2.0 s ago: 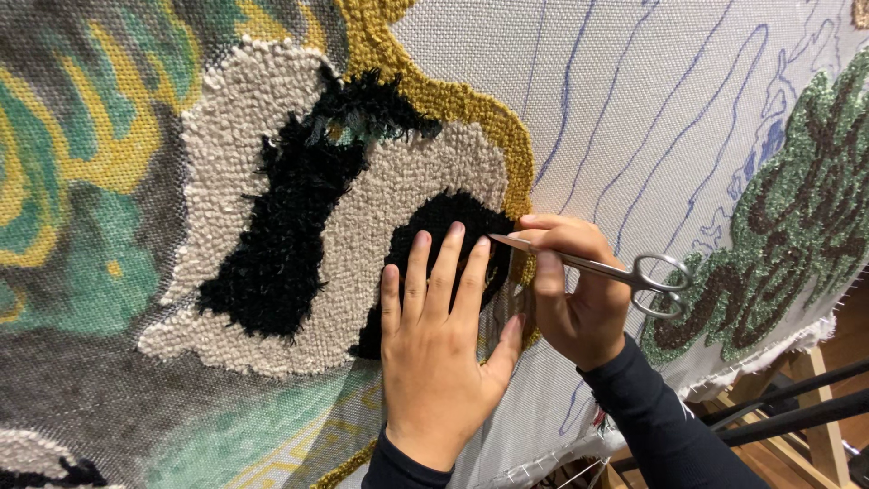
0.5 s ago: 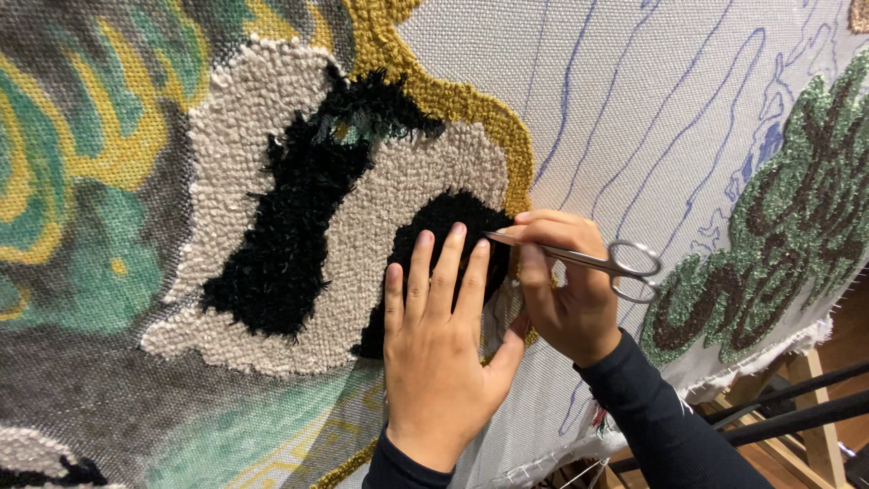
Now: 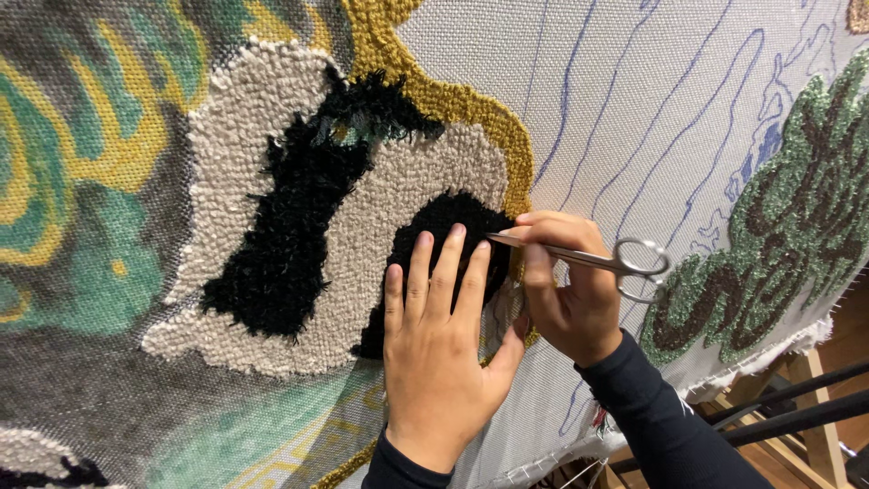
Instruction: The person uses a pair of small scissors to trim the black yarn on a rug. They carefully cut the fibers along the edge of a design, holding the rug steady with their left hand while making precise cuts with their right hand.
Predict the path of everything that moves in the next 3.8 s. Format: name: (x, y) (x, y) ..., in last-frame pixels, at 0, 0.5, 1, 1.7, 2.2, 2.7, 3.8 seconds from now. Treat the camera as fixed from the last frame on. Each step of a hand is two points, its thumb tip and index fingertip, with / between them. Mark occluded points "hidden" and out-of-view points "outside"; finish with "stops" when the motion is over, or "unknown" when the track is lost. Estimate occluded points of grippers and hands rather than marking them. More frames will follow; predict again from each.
small silver scissors: (584, 258) (593, 258) (601, 259) (588, 256) (590, 260) (592, 262) (604, 256)
right hand: (534, 246)/(524, 233) (543, 245)/(535, 233) (553, 246)/(542, 234) (537, 244)/(528, 231) (541, 245)/(531, 232) (543, 248)/(535, 236) (556, 243)/(548, 232)

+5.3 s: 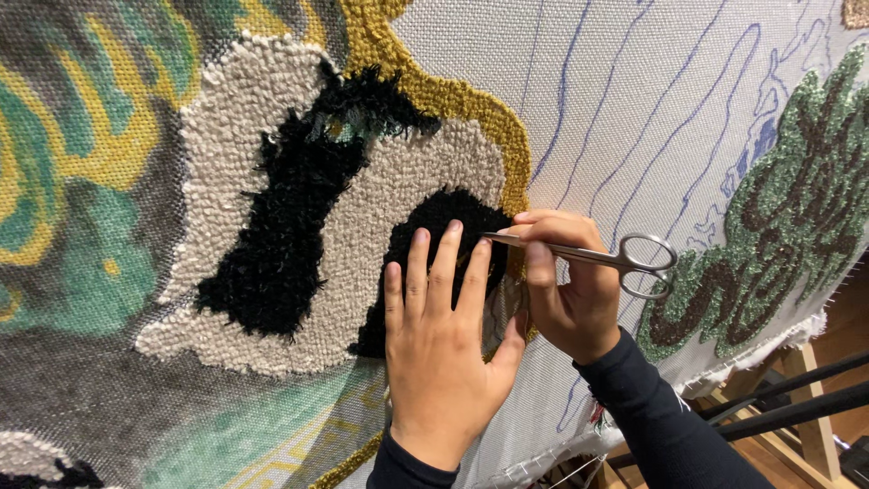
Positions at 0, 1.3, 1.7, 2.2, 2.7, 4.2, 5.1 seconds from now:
small silver scissors: (587, 255) (600, 264) (587, 261) (594, 262) (590, 260) (575, 259) (568, 256)
right hand: (535, 245)/(526, 233) (550, 244)/(542, 233) (535, 242)/(527, 231) (541, 238)/(533, 229) (542, 238)/(534, 228) (522, 236)/(520, 226) (513, 232)/(513, 222)

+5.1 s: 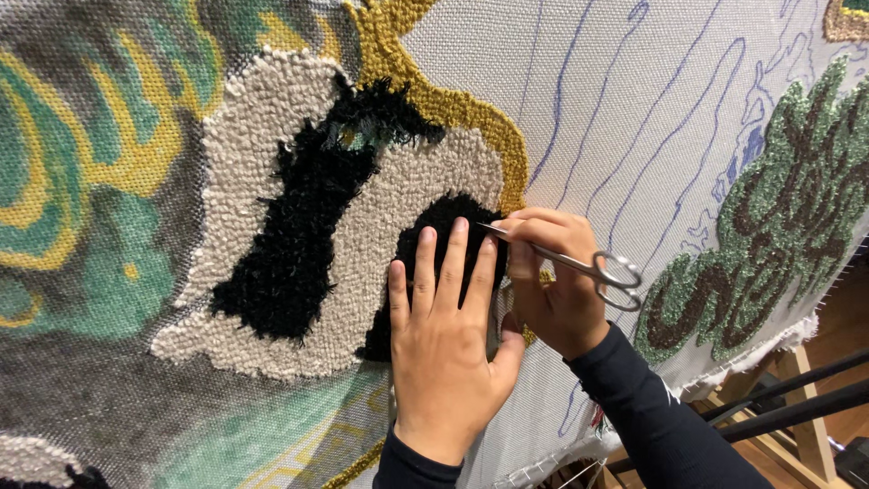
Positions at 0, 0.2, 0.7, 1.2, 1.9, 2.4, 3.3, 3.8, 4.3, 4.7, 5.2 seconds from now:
small silver scissors: (568, 261) (557, 262) (579, 264) (586, 267) (594, 260) (607, 277) (596, 278) (600, 279) (585, 275) stops
left hand: (510, 332)/(487, 239) (506, 330)/(485, 239) (506, 326)/(484, 244) (504, 322)/(486, 243) (510, 324)/(493, 243) (505, 316)/(498, 257) (498, 308)/(482, 285) (501, 308)/(487, 257) (502, 309)/(488, 264) (497, 308)/(480, 249) (498, 308)/(490, 261)
right hand: (514, 238)/(514, 229) (506, 240)/(505, 227) (529, 241)/(523, 233) (533, 243)/(531, 236) (544, 240)/(539, 229) (556, 261)/(555, 248) (542, 260)/(542, 250) (544, 262)/(544, 253) (533, 259)/(528, 249) stops

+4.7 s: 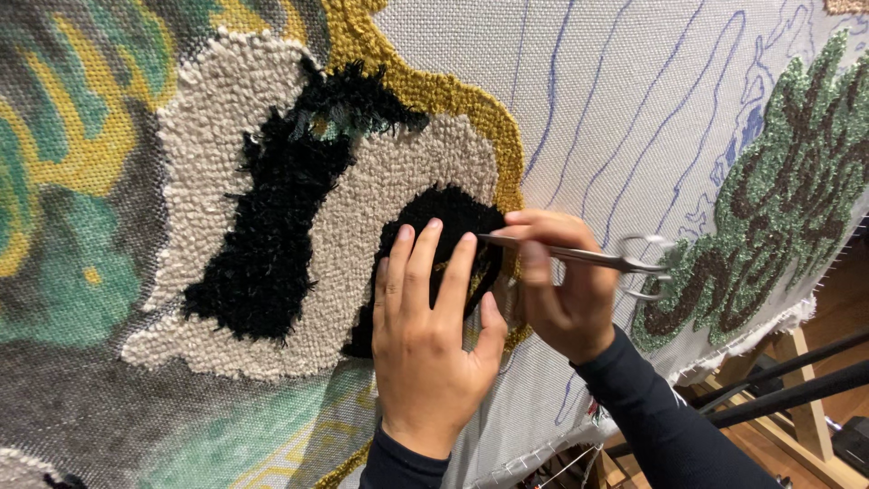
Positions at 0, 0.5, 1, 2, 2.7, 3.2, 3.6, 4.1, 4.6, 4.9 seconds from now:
small silver scissors: (584, 257) (586, 261) (585, 258) (575, 260) (571, 257) (590, 261) (573, 261) (582, 265) (567, 262) (577, 268)
left hand: (487, 301)/(469, 239) (490, 301)/(480, 251) (486, 305)/(472, 244) (487, 304)/(474, 242) (491, 310)/(472, 243) (491, 312)/(486, 261) (492, 312)/(483, 260) (488, 309)/(475, 252) stops
right hand: (528, 241)/(523, 228) (531, 248)/(524, 234) (530, 241)/(526, 229) (525, 242)/(520, 233) (519, 238)/(512, 231) (539, 246)/(536, 233) (520, 242)/(513, 236) (530, 246)/(525, 237) (517, 244)/(506, 240) (526, 251)/(523, 241)

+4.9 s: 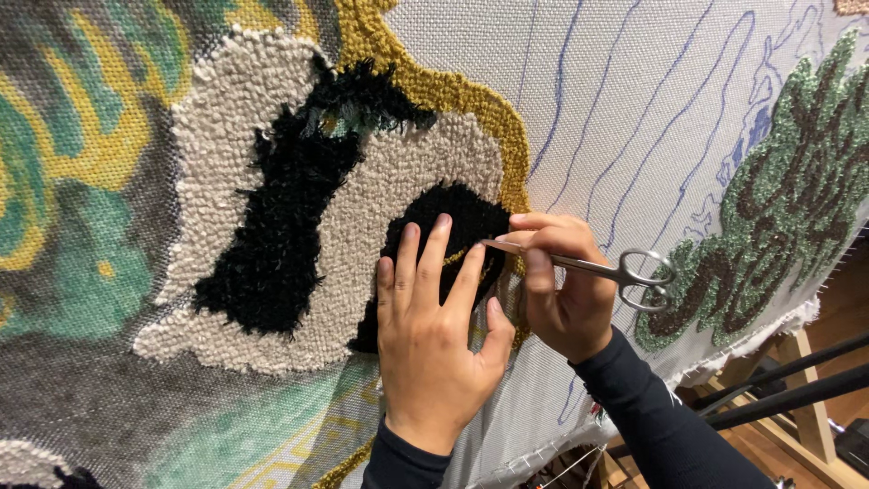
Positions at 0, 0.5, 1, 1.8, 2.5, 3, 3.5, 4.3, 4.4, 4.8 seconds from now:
small silver scissors: (584, 266) (574, 262) (570, 264) (568, 261) (586, 266) (557, 262) (560, 263) (589, 266) (568, 264) (590, 267)
right hand: (533, 249)/(530, 239) (525, 243)/(515, 236) (517, 246)/(511, 240) (516, 241)/(512, 237) (533, 246)/(530, 238) (507, 243)/(503, 238) (509, 244)/(502, 239) (535, 245)/(532, 237) (522, 246)/(514, 238) (538, 249)/(532, 239)

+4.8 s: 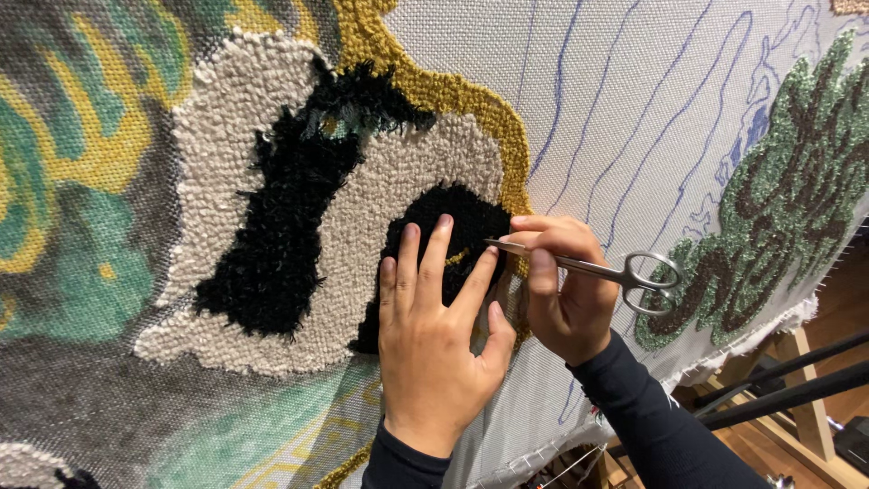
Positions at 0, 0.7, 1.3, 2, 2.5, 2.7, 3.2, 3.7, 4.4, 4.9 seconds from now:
small silver scissors: (591, 268) (572, 271) (569, 269) (575, 267) (579, 269) (568, 267) (579, 268) stops
right hand: (539, 250)/(533, 239) (519, 249)/(516, 243) (518, 246)/(511, 241) (527, 246)/(519, 239) (529, 249)/(528, 243) (517, 245)/(512, 241) (529, 250)/(525, 242) (535, 246)/(530, 237) (534, 248)/(531, 240) (531, 245)/(523, 239)

